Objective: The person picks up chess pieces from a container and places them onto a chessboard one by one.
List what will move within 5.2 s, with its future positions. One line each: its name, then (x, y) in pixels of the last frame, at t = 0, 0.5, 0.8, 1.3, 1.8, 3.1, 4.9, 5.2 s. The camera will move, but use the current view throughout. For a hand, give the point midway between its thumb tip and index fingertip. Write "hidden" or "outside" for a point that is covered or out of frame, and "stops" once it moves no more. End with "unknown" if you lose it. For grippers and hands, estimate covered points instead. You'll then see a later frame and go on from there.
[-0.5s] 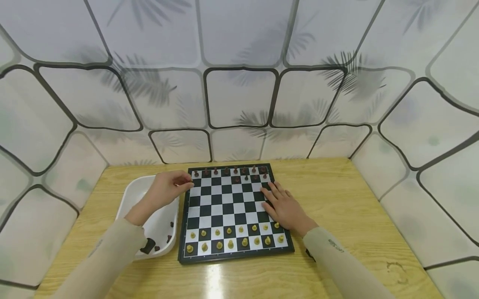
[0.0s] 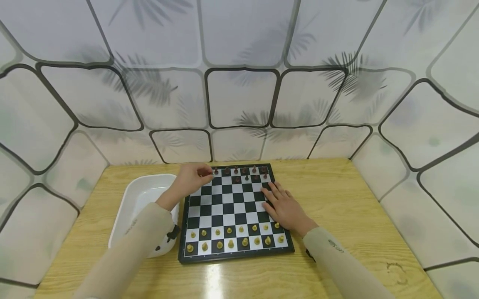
dark brown chess pawn: (213, 175) (224, 177) stops
left hand: (213, 175) (225, 177) (228, 178) (229, 178) (225, 177) (163, 227) (168, 240) (168, 238)

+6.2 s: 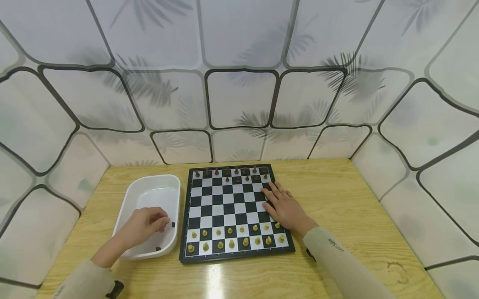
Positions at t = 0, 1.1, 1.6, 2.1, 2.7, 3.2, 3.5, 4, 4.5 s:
dark brown chess pawn: (168, 221) (189, 188) (208, 182) (218, 181) stops
left hand: (169, 221) (190, 187) (209, 181) (218, 180) stops

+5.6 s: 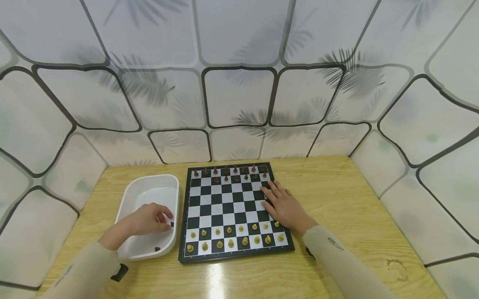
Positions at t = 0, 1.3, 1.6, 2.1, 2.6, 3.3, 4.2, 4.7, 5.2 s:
dark brown chess pawn: (172, 224) (170, 226) (170, 225) (168, 219) (170, 189) (196, 177) (206, 178) stops
left hand: (172, 224) (171, 237) (173, 234) (171, 222) (173, 192) (196, 178) (207, 178) stops

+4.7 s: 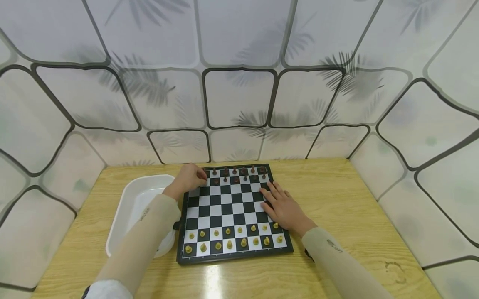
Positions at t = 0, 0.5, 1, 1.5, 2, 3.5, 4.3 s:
left hand: (207, 181) (206, 181) (203, 176) (180, 185) (164, 215) (159, 248) (160, 241)

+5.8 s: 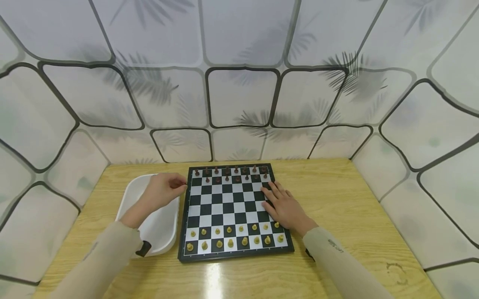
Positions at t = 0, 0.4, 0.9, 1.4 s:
dark brown chess pawn: (186, 184) (192, 182) (198, 180) (198, 181)
left hand: (186, 184) (193, 181) (198, 180) (200, 180)

